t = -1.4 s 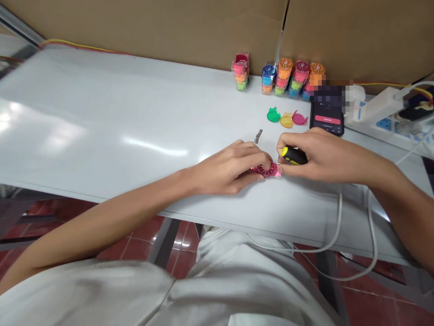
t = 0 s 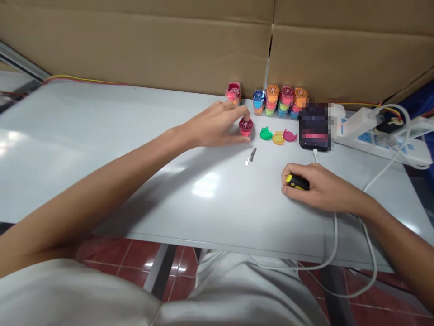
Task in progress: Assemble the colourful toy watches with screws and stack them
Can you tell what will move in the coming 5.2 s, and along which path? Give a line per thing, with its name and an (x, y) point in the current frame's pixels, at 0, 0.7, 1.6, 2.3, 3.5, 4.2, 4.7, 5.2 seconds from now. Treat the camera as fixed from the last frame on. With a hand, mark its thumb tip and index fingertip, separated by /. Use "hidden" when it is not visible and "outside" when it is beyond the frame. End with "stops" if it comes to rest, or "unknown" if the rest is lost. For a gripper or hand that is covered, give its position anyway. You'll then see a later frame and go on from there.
pink toy watch: (246, 128) (253, 95) (260, 92) stops
pink toy watch: (233, 91) hidden hidden (255, 130) (269, 183) stops
black and yellow screwdriver: (297, 182) (297, 183) (297, 183) (338, 157) (303, 151) (327, 144) (328, 145) (332, 151)
small metal strip: (248, 160) (248, 160) (248, 160) (248, 160) (249, 160) (255, 154) (257, 156) hidden
left hand: (248, 142)/(247, 127) (260, 119)/(252, 94) (256, 111)/(250, 83) (252, 146)/(254, 136) (248, 161)/(249, 163) (257, 160)/(257, 157) (256, 163)/(260, 160) (261, 168)/(261, 167)
right hand: (286, 190)/(289, 190) (288, 190)/(290, 190) (287, 188)/(288, 190) (339, 126)/(318, 139) (309, 157)/(306, 145) (343, 144)/(331, 131) (343, 145)/(332, 133) unknown

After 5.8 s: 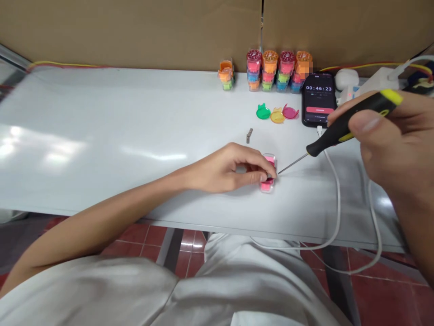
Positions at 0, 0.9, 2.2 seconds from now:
pink toy watch: (269, 174) (271, 190) (284, 197)
black and yellow screwdriver: (342, 129) (301, 163) (301, 168)
left hand: (267, 176)/(278, 176) (273, 181)/(277, 171) (269, 196)/(279, 195)
right hand: (354, 113)/(337, 115) (282, 177)/(296, 178) (293, 190)/(294, 188)

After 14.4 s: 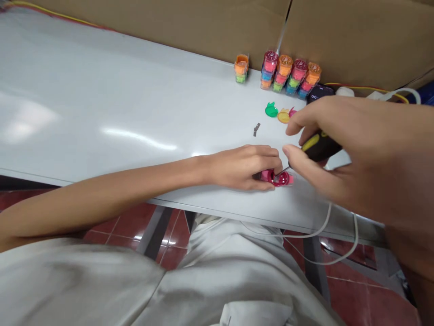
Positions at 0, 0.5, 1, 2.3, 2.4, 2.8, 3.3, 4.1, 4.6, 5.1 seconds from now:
pink toy watch: (277, 178) (277, 177) (281, 171) (270, 160) (270, 160) (278, 161) (276, 160) (276, 162) (274, 167) (266, 167)
black and yellow screwdriver: (317, 147) (309, 147) hidden (309, 116) (310, 116) (316, 136) (299, 148) (298, 150) (301, 145) (302, 148)
translucent pink watch lid: (293, 113) (293, 113) (293, 113) (268, 122) (268, 122) (273, 146) (275, 159) (274, 162) (274, 165) (267, 164)
small metal strip: (276, 178) hidden hidden (270, 160) (270, 160) hidden hidden hidden hidden hidden
left hand: (273, 186)/(279, 179) (275, 186)/(281, 181) (272, 176)/(275, 175) (282, 138)/(274, 118) (280, 137)/(276, 117) (272, 156)/(289, 140) (272, 167)/(282, 152) (268, 168)/(280, 159) (266, 184)/(270, 169) (267, 184)/(264, 157)
right hand: (309, 154)/(295, 142) (291, 156)/(295, 131) unknown

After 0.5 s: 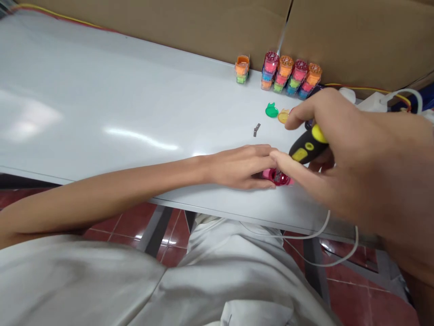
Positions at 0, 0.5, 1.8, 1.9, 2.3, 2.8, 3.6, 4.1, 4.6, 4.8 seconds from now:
pink toy watch: (277, 177) (280, 170) (269, 159) (269, 159) (277, 160) (276, 160) (275, 162) (273, 167) (265, 167) (237, 110)
black and yellow screwdriver: (308, 147) hidden (308, 115) (309, 116) (315, 136) (299, 148) (297, 150) (300, 145) (301, 148) (305, 161)
translucent pink watch lid: (295, 115) (295, 115) (267, 122) (267, 121) (273, 146) (274, 159) (273, 162) (274, 165) (266, 163) (236, 106)
left hand: (274, 186)/(281, 181) (272, 176)/(274, 175) (281, 138)/(273, 118) (279, 136)/(275, 117) (271, 155)/(288, 140) (271, 167)/(281, 152) (268, 168)/(279, 158) (265, 184)/(269, 169) (266, 184)/(263, 157) (246, 135)/(234, 104)

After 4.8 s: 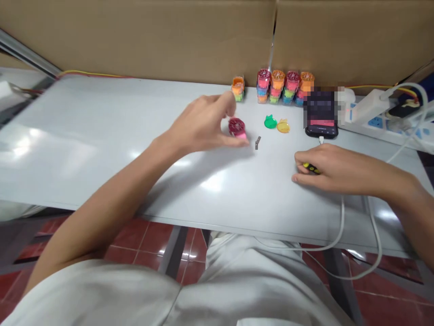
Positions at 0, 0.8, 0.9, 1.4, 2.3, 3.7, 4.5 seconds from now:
pink toy watch: (237, 129) (242, 116) (245, 109) (251, 95) stops
black and yellow screwdriver: (311, 168) (306, 177) (306, 177) (305, 179) (323, 146) (338, 144) (317, 170)
orange toy watch: (237, 86) (237, 86) (237, 86) (243, 98) (256, 124) (275, 166) (277, 167)
translucent pink watch lid: (236, 126) (242, 113) (245, 106) (247, 100) (252, 88) stops
small metal strip: (256, 146) (256, 146) (256, 146) (256, 146) (256, 146) (256, 146) (278, 163)
left hand: (249, 150)/(235, 124) (243, 126)/(248, 119) (245, 117)/(249, 113) (253, 95)/(252, 102) (254, 136)/(260, 129) (258, 137)/(258, 142) (284, 160)/(276, 172)
right hand: (297, 177)/(310, 177) (298, 180)/(312, 182) (297, 179)/(312, 181) (296, 179)/(310, 182) (310, 156)/(308, 136) (317, 152)/(366, 130) (300, 160)/(300, 153)

